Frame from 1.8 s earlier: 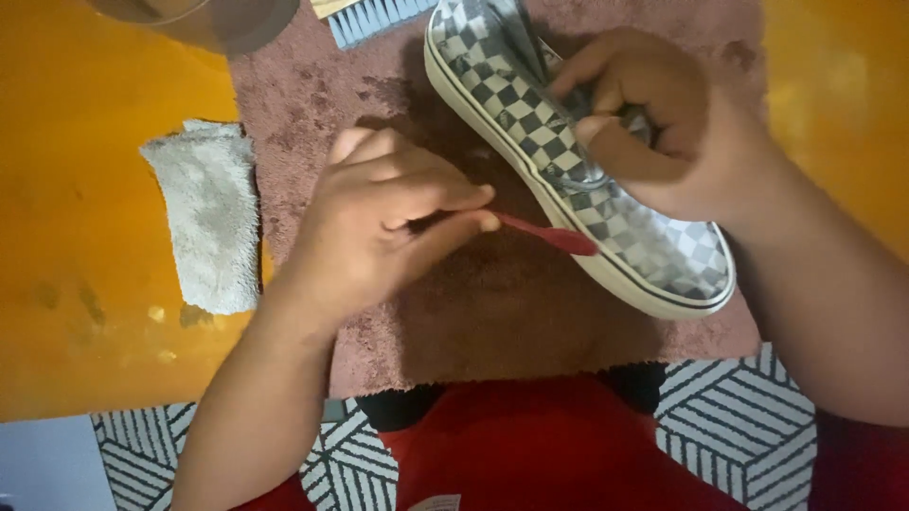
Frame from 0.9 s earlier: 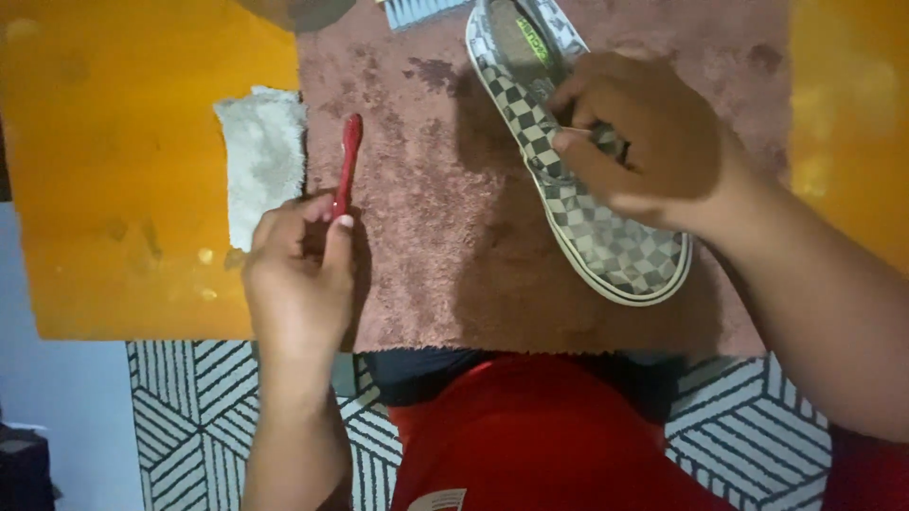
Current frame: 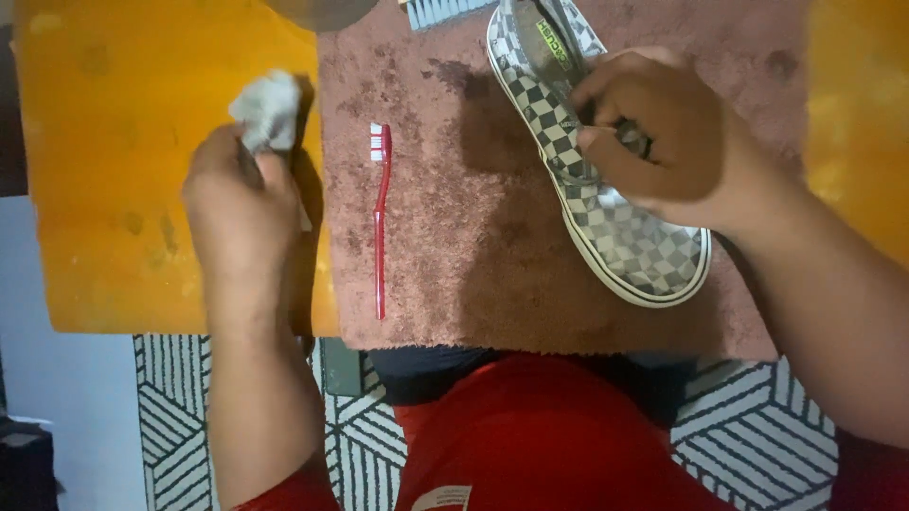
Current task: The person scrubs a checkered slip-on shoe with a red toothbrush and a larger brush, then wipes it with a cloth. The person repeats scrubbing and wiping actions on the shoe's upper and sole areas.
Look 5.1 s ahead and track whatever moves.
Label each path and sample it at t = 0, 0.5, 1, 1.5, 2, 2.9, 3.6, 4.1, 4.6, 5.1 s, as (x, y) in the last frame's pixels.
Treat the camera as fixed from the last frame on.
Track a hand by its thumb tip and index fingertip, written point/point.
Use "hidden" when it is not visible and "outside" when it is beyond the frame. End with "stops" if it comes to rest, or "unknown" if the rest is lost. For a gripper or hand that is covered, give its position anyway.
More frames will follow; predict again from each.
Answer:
checkered slip-on shoe: (599, 153) (619, 149) (620, 153) (607, 155) (603, 160) (600, 152) (598, 150) stops
light grey folded cloth: (270, 131) (488, 32) (526, 64) (553, 161) (613, 288) (643, 282) (633, 273) (411, 261) (268, 208) (246, 195)
left hand: (258, 153)/(260, 134) (482, 22)/(498, 6) (517, 161)/(533, 72) (567, 211)/(554, 217) (618, 350)/(617, 295) (591, 329)/(660, 307) (592, 313)/(630, 289) (390, 264)/(405, 229) (273, 203)/(254, 169) (380, 248)/(354, 216)
right hand: (597, 131)/(607, 141) (621, 108)/(630, 117) (615, 111)/(620, 124) (604, 125)/(610, 135) (593, 127)/(601, 128) (588, 131)/(598, 131) (594, 126)/(599, 136) (576, 131)/(601, 153) (570, 147)/(584, 140) (587, 168)/(610, 154)

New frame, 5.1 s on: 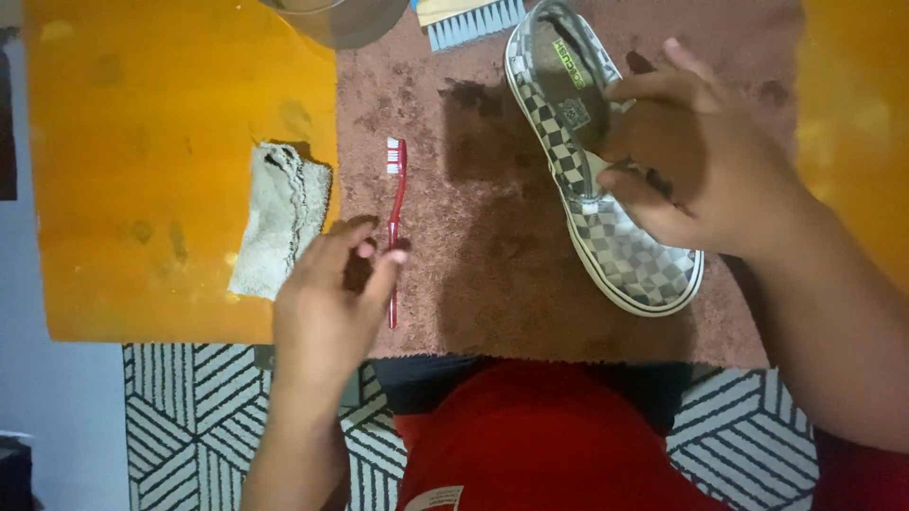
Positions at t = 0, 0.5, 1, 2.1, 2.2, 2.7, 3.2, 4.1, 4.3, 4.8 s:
checkered slip-on shoe: (604, 162) (694, 168) (686, 160) (687, 159) (689, 161) (608, 173) (592, 176) (602, 163) (593, 151) (585, 146)
red toothbrush: (393, 231) (386, 194) (478, 71) (486, 50) stops
wooden scrub brush with blue bristles: (469, 14) (469, 14) (469, 14) outside outside (414, 105) (407, 103) (420, 155) (443, 153) (449, 162)
left hand: (398, 256)/(372, 226) (383, 209)/(379, 202) (463, 83)/(465, 69) outside outside (351, 2)/(415, 31) (433, 94)/(418, 64) (435, 44)/(458, 57) (447, 119)/(477, 51) (450, 154)/(480, 116)
right hand: (600, 183)/(619, 170) (697, 187)/(717, 187) (655, 134)/(654, 134) (658, 140)/(659, 137) (666, 132)/(661, 138) (578, 168)/(583, 191) (571, 185)/(569, 172) (567, 160)/(568, 172) (562, 145)/(579, 165) (564, 138)/(566, 140)

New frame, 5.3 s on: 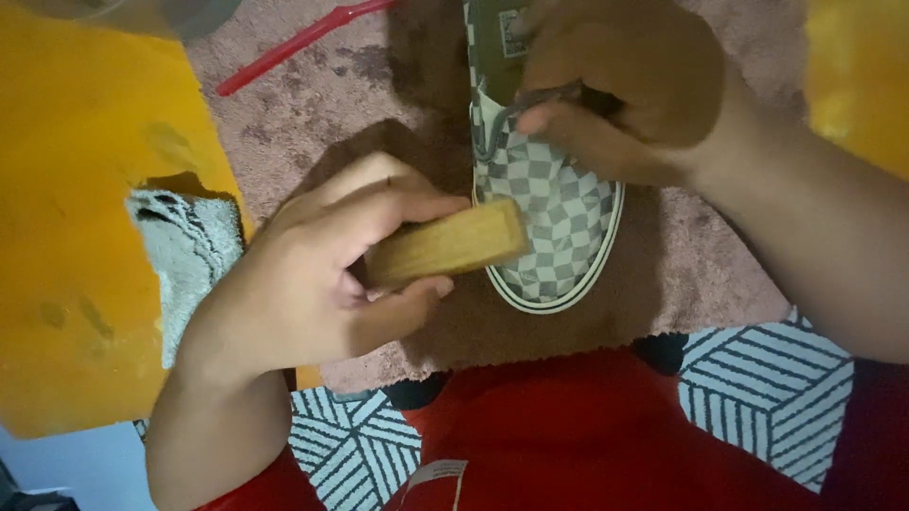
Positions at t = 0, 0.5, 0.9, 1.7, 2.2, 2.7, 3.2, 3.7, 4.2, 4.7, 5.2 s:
wooden scrub brush with blue bristles: (446, 243) (442, 259) (478, 311) (480, 298) (493, 287) (464, 236) (430, 196) (448, 212) (467, 246) (497, 281) (505, 270)
left hand: (443, 281)/(464, 212) (432, 284)/(463, 220) (449, 322)/(488, 281) (456, 305)/(481, 273) (474, 303)/(498, 258) (446, 264)/(470, 201) (432, 228)/(436, 154) (443, 244)/(443, 180) (445, 264)/(465, 207) (480, 303)/(506, 243) (491, 280)/(516, 236)
right hand: (514, 130)/(553, 125) (514, 149)/(521, 119) (511, 134)/(501, 124) (518, 131)/(502, 120) (508, 129)/(497, 111) (515, 124)/(497, 101) (511, 133)/(515, 111) (517, 119)/(536, 102) (522, 122)/(540, 104) (519, 122)/(548, 107) (513, 124)/(563, 117)

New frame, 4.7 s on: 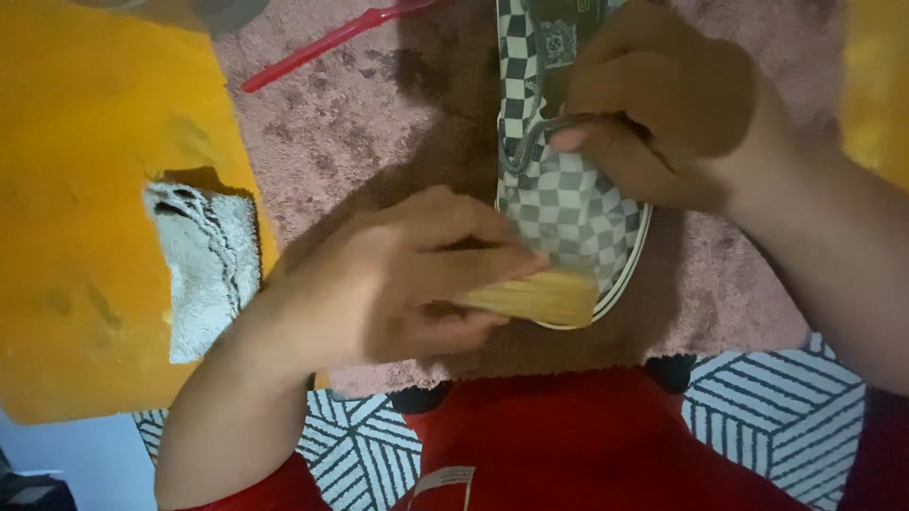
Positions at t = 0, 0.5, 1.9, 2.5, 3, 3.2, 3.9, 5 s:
checkered slip-on shoe: (571, 139) (572, 138) (571, 138) (574, 137) (573, 137) (574, 137) (573, 138) (633, 160)
wooden scrub brush with blue bristles: (523, 295) (531, 285) (550, 340) (520, 270) (507, 245) (500, 216) (539, 333) (391, 175)
left hand: (502, 316)/(535, 258) (514, 293)/(546, 252) (519, 358)/(571, 303) (492, 281)/(520, 234) (471, 253)/(508, 219) (475, 228)/(489, 174) (520, 347)/(547, 301) (405, 202)/(349, 120)
right hand: (550, 133)/(581, 120) (544, 135)/(595, 130) (556, 134)/(570, 111) (546, 140)/(630, 151) (548, 133)/(622, 151) (545, 128)/(628, 153) (543, 134)/(628, 149) (871, 119)/(730, 111)

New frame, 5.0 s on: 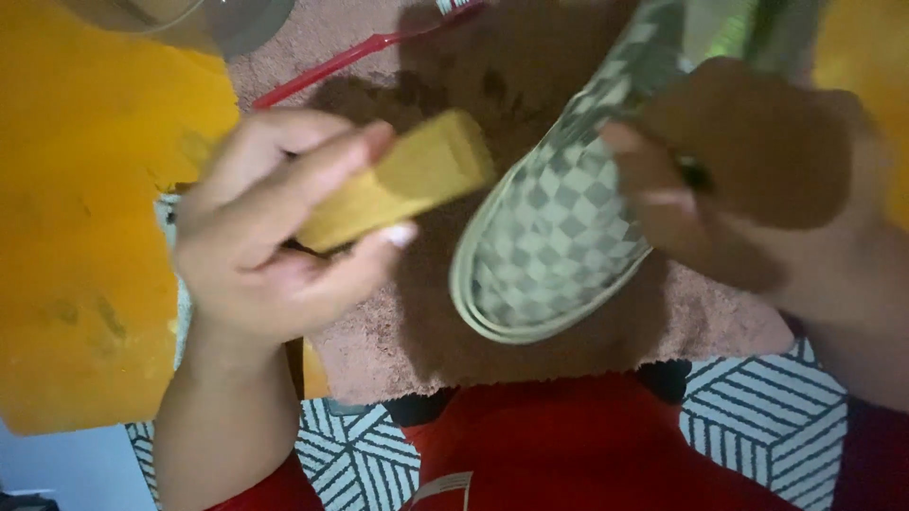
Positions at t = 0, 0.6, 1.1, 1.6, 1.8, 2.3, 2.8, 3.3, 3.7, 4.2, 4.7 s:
checkered slip-on shoe: (611, 163) (620, 148) (623, 141) (634, 155) (621, 175) (595, 193) stops
wooden scrub brush with blue bristles: (395, 182) (406, 192) (488, 228) (489, 222) (496, 246) (530, 290) (502, 270) (500, 248) (505, 244) (483, 243) (455, 261)
left hand: (408, 208)/(359, 131) (422, 214)/(409, 148) (474, 255)/(484, 196) (474, 251)/(483, 198) (485, 269)/(489, 218) (517, 292)/(522, 263) (492, 288)/(500, 251) (491, 277)/(504, 233) (488, 278)/(505, 233) (474, 273)/(486, 222) (453, 280)/(468, 229)
right hand: (803, 124)/(692, 120) (572, 188)/(614, 78) (574, 153)/(616, 120) (597, 159)/(626, 122) (588, 169)/(615, 137) (548, 202)/(563, 163) (551, 195)/(568, 168) (554, 187)/(562, 151) (550, 186)/(567, 150) (546, 185)/(575, 163) (549, 189)/(567, 151)

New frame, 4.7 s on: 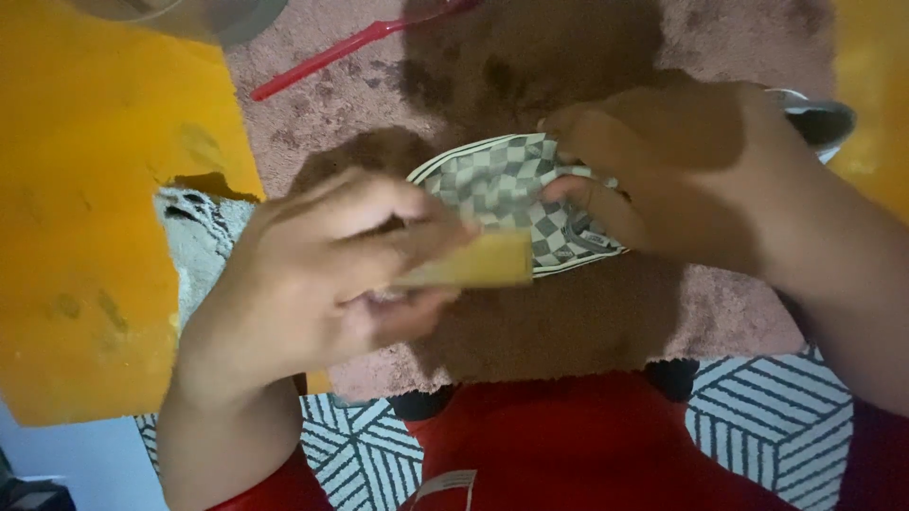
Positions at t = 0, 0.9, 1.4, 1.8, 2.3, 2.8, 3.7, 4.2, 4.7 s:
wooden scrub brush with blue bristles: (459, 261) (426, 245) (416, 217) (411, 213) (416, 247) (409, 253) (400, 273) (428, 273) (460, 276)
left hand: (457, 280)/(472, 228) (425, 262)/(436, 209) (406, 230)/(416, 179) (394, 223)/(408, 171) (413, 270)/(427, 212) (409, 277)/(426, 216) (392, 295)/(414, 235) (430, 299)/(437, 244) (450, 293)/(466, 245)
right hand: (557, 185)/(577, 145) (555, 183)/(580, 148) (555, 185)/(581, 146) (557, 185)/(590, 157) (549, 183)/(585, 154) (556, 184)/(572, 134) (554, 183)/(594, 156) (554, 182)/(587, 148) (560, 183)/(577, 134)

